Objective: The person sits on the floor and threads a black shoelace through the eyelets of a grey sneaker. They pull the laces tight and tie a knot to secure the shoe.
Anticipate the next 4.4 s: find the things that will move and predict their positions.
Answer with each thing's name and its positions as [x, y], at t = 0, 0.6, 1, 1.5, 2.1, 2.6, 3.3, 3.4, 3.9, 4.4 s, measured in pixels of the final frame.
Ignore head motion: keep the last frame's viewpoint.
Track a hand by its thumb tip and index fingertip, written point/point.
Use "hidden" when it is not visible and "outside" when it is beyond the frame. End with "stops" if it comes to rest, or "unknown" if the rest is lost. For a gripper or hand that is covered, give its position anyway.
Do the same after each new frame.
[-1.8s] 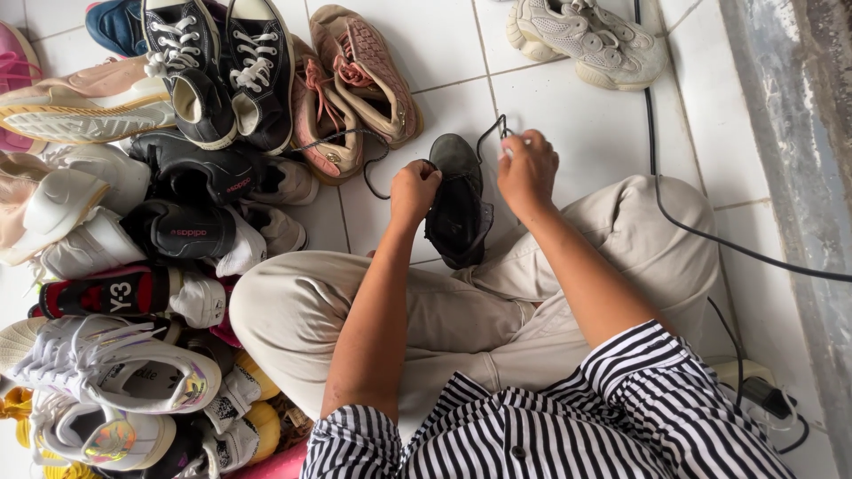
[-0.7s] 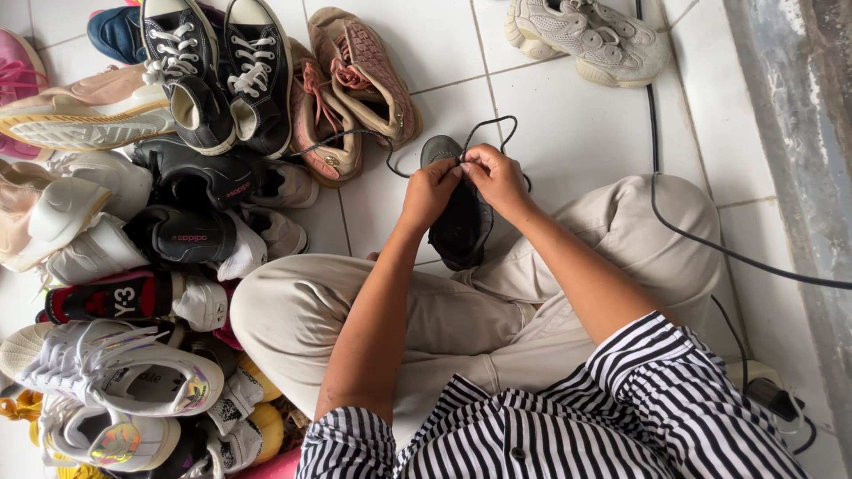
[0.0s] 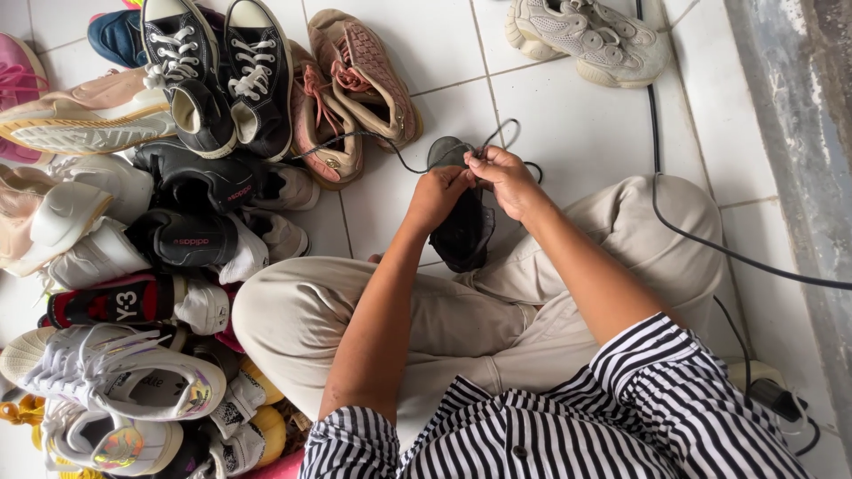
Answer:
black shoelace: [474, 154] [545, 129] [514, 123] [491, 148] [522, 142] [531, 139] [448, 179] stops
left hand: [472, 172]/[472, 183] [467, 172]/[465, 192] [461, 167]/[449, 129] [493, 171]/[486, 171] [467, 181]/[464, 179] [457, 186]/[455, 191] [334, 140]/[312, 139] [376, 161]/[370, 175] [434, 195]/[429, 197] [424, 201]/[427, 196]
right hand: [468, 157]/[467, 158] [626, 73]/[618, 72] [557, 107]/[541, 111] [487, 151]/[478, 165] [543, 118]/[530, 124] [564, 108]/[551, 110] [537, 115]/[523, 117] [489, 140]/[483, 140] [464, 176]/[460, 170] [457, 182]/[453, 176]

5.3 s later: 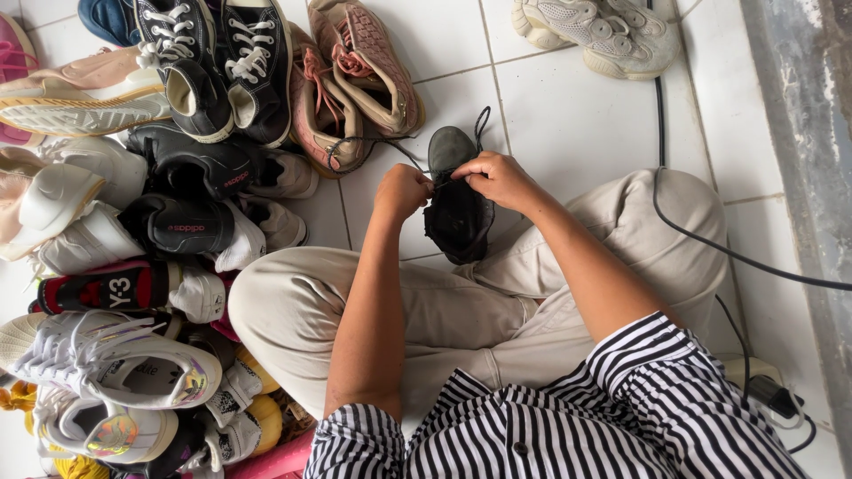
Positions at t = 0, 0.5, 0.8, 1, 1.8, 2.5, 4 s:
black shoelace: [446, 176] [445, 177] [445, 176] [445, 177] [443, 177] [441, 170] [403, 182]
left hand: [431, 189]/[432, 187] [426, 191]/[432, 184] [425, 191]/[431, 185] [427, 191]/[431, 185] [428, 190]/[431, 187] [420, 186]/[419, 178] [307, 176]/[309, 176]
right hand: [469, 176]/[453, 172] [467, 179]/[452, 174] [461, 182]/[451, 175] [455, 185]/[452, 178] [452, 179]/[455, 175] [454, 170]/[452, 168] [471, 178]/[478, 173]

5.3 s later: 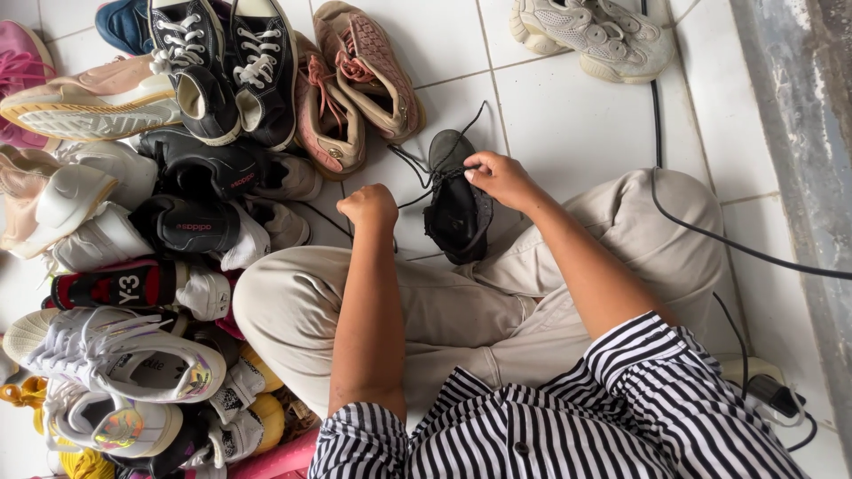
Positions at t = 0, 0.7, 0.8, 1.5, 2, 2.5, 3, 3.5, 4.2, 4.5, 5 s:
black shoelace: [429, 182] [444, 157] [456, 149] [467, 158] [473, 172] [471, 174] [470, 175] [470, 175] [473, 176] [472, 176] [483, 178]
left hand: [374, 213]/[380, 210] [450, 153]/[447, 148] [460, 153]/[460, 151] [460, 161]/[457, 129] [461, 163]/[463, 161] [464, 173]/[459, 173] [456, 170]/[452, 178] [451, 169]/[450, 179] [458, 176]/[461, 177] [464, 174]/[462, 176] [450, 191]/[445, 167]
right hand: [471, 174]/[467, 165] [474, 150]/[473, 119] [470, 152]/[468, 142] [478, 151]/[471, 149] [488, 152]/[482, 157] [474, 183]/[478, 181] [478, 183]/[480, 179] [477, 183]/[479, 177] [478, 180]/[479, 175] [481, 183]/[479, 177] [489, 172]/[491, 175]

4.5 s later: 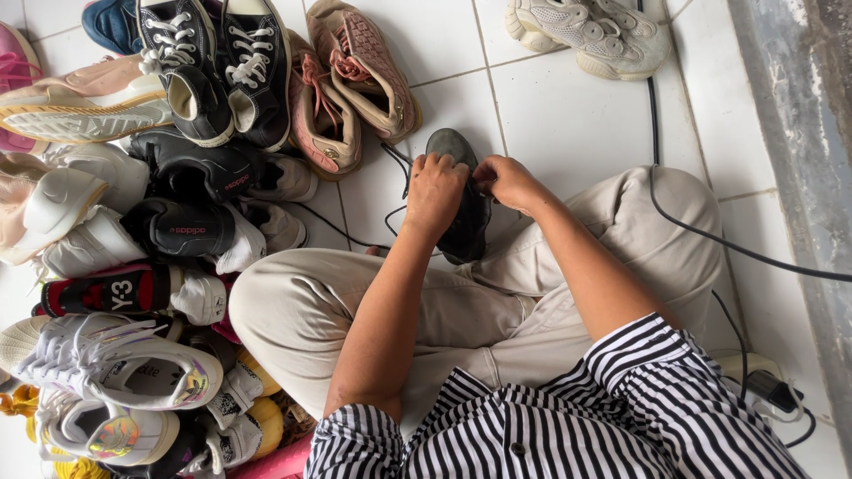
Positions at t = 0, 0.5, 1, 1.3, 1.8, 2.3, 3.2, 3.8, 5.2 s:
black shoelace: [469, 178] [479, 181] [495, 165] [510, 172] [475, 174] [466, 179] [462, 175] stops
left hand: [460, 177]/[459, 179] [447, 193]/[441, 170] [428, 187]/[423, 175] [429, 195]/[423, 185] [426, 194]/[427, 186] [402, 197]/[405, 198] [445, 188]/[444, 172] [446, 178]/[437, 172] [354, 202]/[355, 197]
right hand: [478, 185]/[475, 179] [486, 174]/[487, 177] [565, 116]/[570, 116] [657, 112]/[670, 87] [485, 192]/[475, 187] [559, 168]/[549, 172] [474, 183]/[470, 179] [481, 182]/[473, 177] [580, 127]/[586, 130]

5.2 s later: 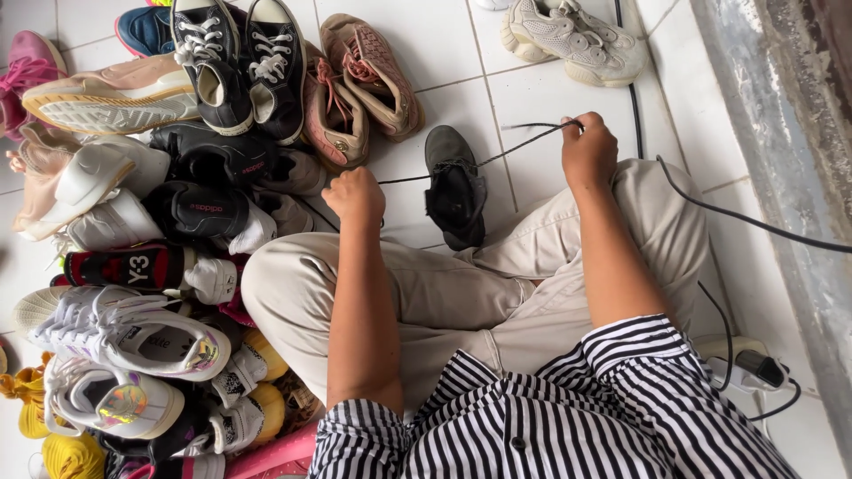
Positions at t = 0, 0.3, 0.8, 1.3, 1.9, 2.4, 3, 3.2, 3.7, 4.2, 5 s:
black shoelace: [459, 169] [460, 169] [461, 148] [478, 149] [454, 163] [438, 176] [437, 178] [435, 180] stops
left hand: [361, 190]/[363, 187] [393, 183]/[399, 156] [390, 133]/[405, 135] [390, 133]/[390, 131] [451, 158]/[447, 172] [425, 189]/[428, 202] [426, 189]/[428, 189] [422, 190]/[427, 187] [423, 189]/[426, 187] [406, 192]/[406, 194] [420, 196]/[427, 187]
right hand: [570, 120]/[575, 124] [522, 154]/[509, 122] [497, 153]/[490, 146] [553, 130]/[548, 126] [462, 165]/[460, 155] [455, 177]/[449, 171] [455, 182]/[451, 179] [451, 181]/[445, 179] [452, 183]/[445, 180] [459, 187]/[454, 173] [472, 171]/[461, 149]

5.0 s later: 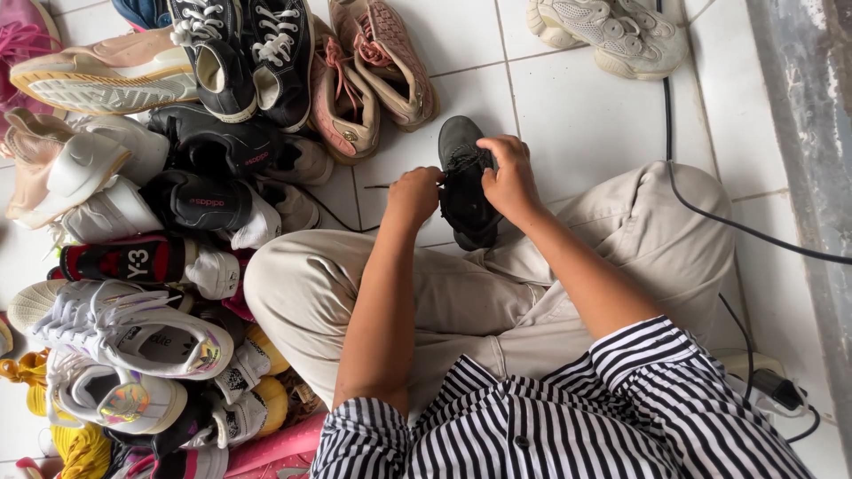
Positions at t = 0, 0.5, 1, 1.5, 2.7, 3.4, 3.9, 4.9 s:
black shoelace: [442, 176] [416, 182] [439, 179] [436, 181] [428, 172] [430, 164] [433, 168] [454, 176]
left hand: [432, 191]/[440, 180] [331, 185]/[339, 184] [427, 190]/[436, 185] [420, 195]/[424, 195] [425, 159]/[434, 160] [445, 165]/[434, 155] [436, 178]/[436, 170] [439, 182]/[446, 178]
right hand: [489, 169]/[479, 145] [493, 174]/[493, 154] [490, 174]/[483, 152] [487, 175]/[486, 163] [490, 171]/[491, 160] [486, 171]/[475, 156] [481, 171]/[481, 155] [504, 168]/[497, 166]

